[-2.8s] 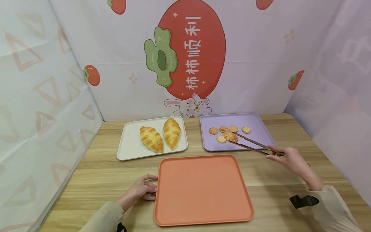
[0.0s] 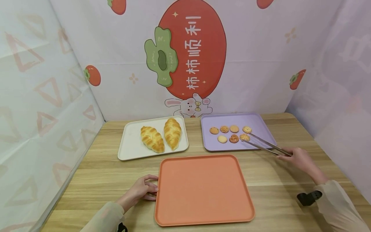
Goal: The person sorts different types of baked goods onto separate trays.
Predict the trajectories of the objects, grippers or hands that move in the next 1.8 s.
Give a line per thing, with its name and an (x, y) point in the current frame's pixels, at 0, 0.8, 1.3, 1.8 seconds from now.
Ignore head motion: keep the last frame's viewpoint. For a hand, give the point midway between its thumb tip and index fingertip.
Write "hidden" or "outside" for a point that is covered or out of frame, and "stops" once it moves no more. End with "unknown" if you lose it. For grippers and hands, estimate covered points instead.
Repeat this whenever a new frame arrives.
metal serving tongs: (270, 148) (274, 160) (274, 168) hidden
right hand: (280, 157) (284, 165) (287, 175) unknown

